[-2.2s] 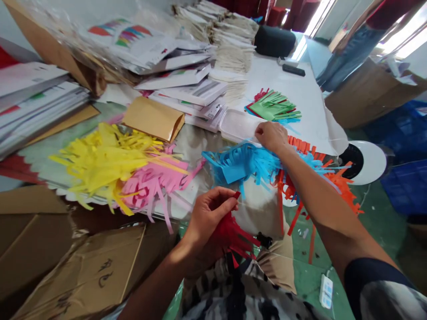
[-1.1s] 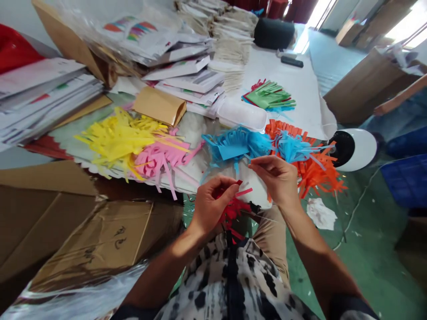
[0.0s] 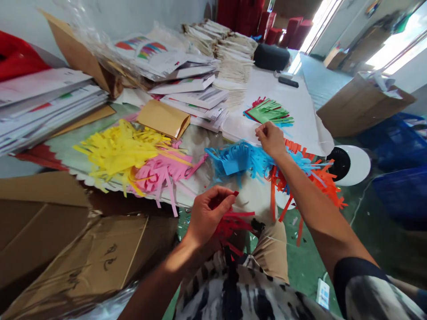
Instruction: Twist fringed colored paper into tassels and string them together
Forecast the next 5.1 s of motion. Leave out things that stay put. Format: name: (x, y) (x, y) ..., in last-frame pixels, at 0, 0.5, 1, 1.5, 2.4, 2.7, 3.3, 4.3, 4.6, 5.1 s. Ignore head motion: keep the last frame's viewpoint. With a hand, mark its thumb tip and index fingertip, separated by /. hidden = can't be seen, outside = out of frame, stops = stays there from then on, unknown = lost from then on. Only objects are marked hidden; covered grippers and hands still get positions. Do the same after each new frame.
red paper tassel: (230, 224) (240, 233) (243, 240) (243, 240) (242, 232) (243, 233) (243, 236) (258, 250) (252, 238) (297, 150)
left hand: (237, 197)/(235, 198) (255, 209)/(252, 210) (261, 214)/(258, 215) (259, 214)/(259, 214) (261, 219)/(260, 220) (262, 222)/(263, 222) (266, 224)/(264, 215) (273, 234)/(271, 242) (269, 239)/(267, 244) (244, 217)/(243, 222)
right hand: (257, 130)/(256, 132) (261, 198)/(257, 201) (267, 204)/(263, 206) (267, 206)/(263, 208) (263, 215)/(263, 217) (266, 219)/(267, 220) (270, 217)/(268, 217) (306, 226)/(297, 222) (295, 209)/(281, 216) (295, 179)/(283, 169)

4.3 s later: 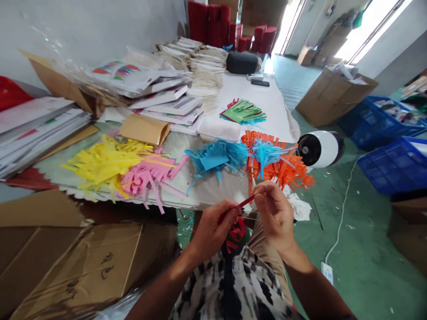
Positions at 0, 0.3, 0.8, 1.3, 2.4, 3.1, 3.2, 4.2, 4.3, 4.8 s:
red paper tassel: (235, 229) (232, 222) (263, 140) (254, 149) stops
stack of green fringed paper: (242, 111) (242, 111) (242, 111) (238, 108) (255, 97) (238, 111) stops
stack of red fringed paper: (232, 106) (232, 106) (232, 106) (232, 106) (240, 106) (217, 43) (213, 37) outside outside outside
left hand: (237, 209)/(239, 218) (239, 215)/(240, 222) (217, 202)/(218, 207) (216, 111)/(216, 115) (229, 114)/(231, 115) (213, 8)/(206, 17) outside/(201, 5) (331, 291)/(300, 243) outside/(312, 261) outside/(287, 258)
right hand: (255, 195)/(252, 194) (251, 185)/(244, 194) (260, 164)/(250, 157) (248, 115)/(247, 117) (261, 97)/(259, 104) (242, 110)/(238, 107) (247, 106)/(242, 105) outside/(296, 269) outside/(305, 284) outside

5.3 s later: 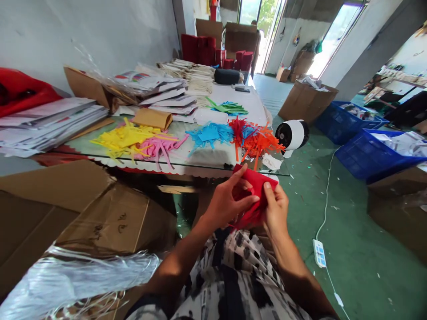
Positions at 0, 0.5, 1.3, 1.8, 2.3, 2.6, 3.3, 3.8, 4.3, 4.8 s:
stack of red fringed paper: (252, 196) (240, 186) (192, 136) (176, 97) (172, 126) (177, 134) (178, 135) (175, 133) (172, 130) (161, 117)
pile of pink fringed paper: (158, 146) (158, 146) (158, 146) (151, 148) (138, 145) (140, 150) stops
left hand: (254, 193)/(245, 164) (229, 168)/(231, 174) (177, 127)/(183, 129) (161, 144)/(161, 139) (161, 136)/(164, 134) (183, 147)/(185, 145) (179, 146)/(179, 142) (163, 146)/(168, 143) (163, 149)/(167, 145) (159, 126)/(153, 115)

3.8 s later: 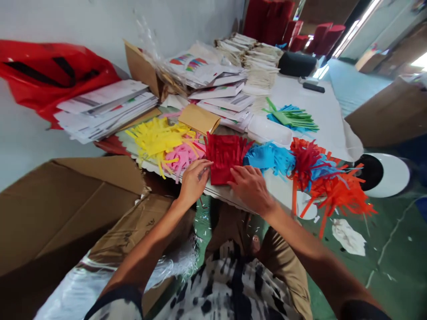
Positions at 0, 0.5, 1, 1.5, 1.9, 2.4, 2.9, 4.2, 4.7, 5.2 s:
stack of red fringed paper: (225, 157) (224, 152) (216, 139) (213, 138) (216, 142) (220, 137) (223, 160) (227, 150) stops
red fringed paper sheet: hidden hidden hidden hidden hidden (226, 119) (287, 75) (310, 260) (293, 275) (303, 167)
left hand: (208, 170)/(214, 165) (206, 174)/(212, 169) (209, 146)/(205, 130) (206, 134)/(206, 134) (210, 132)/(212, 130) (214, 135)/(218, 130) (212, 148)/(215, 143) (332, 246)/(300, 228) (259, 265)/(269, 263) (259, 155)/(263, 145)
right hand: (232, 182)/(230, 174) (229, 175)/(226, 177) (223, 130)/(221, 134) (221, 119)/(219, 123) (223, 124)/(221, 128) (233, 109)/(230, 113) (342, 55)/(320, 56) (335, 248)/(306, 224) (330, 258)/(327, 256) (363, 196)/(356, 180)

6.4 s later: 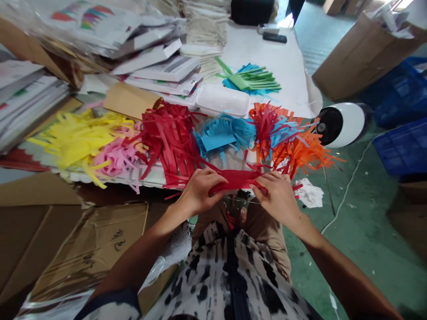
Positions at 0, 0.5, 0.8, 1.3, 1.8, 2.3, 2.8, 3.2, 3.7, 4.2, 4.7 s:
red fringed paper sheet: (237, 180) (237, 179) (236, 179) (240, 178) (231, 179) (241, 175) (240, 176) (237, 176) (235, 176) (227, 177) (240, 176)
left hand: (225, 188)/(226, 186) (225, 177)/(220, 182) (223, 175)/(217, 181) (230, 184)/(242, 185) (204, 190)/(208, 192) (237, 187)/(239, 184) (235, 186)/(237, 183) (225, 175)/(220, 179) (225, 173)/(225, 169) (199, 182)/(207, 184) (235, 180)/(234, 180)
right hand: (252, 185)/(255, 189) (252, 180)/(256, 185) (252, 179)/(256, 184) (254, 189)/(244, 179) (264, 194)/(254, 191) (250, 187)/(247, 182) (249, 183)/(245, 182) (249, 173)/(253, 179) (247, 172)/(250, 171) (261, 188)/(250, 184) (249, 182)/(247, 180)

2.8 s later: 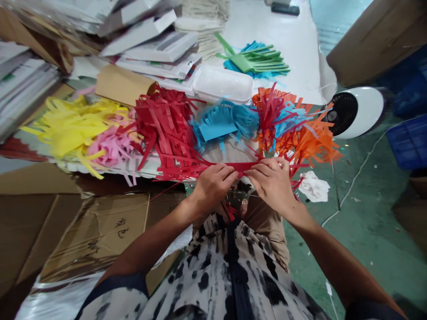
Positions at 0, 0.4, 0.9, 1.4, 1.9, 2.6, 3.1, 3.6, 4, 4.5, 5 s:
red fringed paper sheet: (240, 168) (236, 168) (235, 167) (226, 169) (240, 168) (236, 166) (237, 167) (244, 167) (239, 167) stops
left hand: (234, 179)/(236, 175) (223, 166)/(219, 171) (223, 164)/(224, 160) (196, 174)/(204, 176) (234, 171)/(233, 172) (225, 161)/(215, 164) (222, 169)/(230, 170) (235, 167)/(234, 167) (232, 165)/(227, 165) (228, 162)/(222, 162) (226, 166)/(235, 166)
right hand: (249, 175)/(246, 174) (250, 165)/(254, 171) (248, 164)/(250, 162) (262, 181)/(250, 176) (250, 174)/(248, 172) (252, 166)/(252, 168) (255, 174)/(247, 171) (257, 172)/(254, 172) (248, 166)/(249, 169) (251, 163)/(253, 167) (252, 168)/(245, 168)

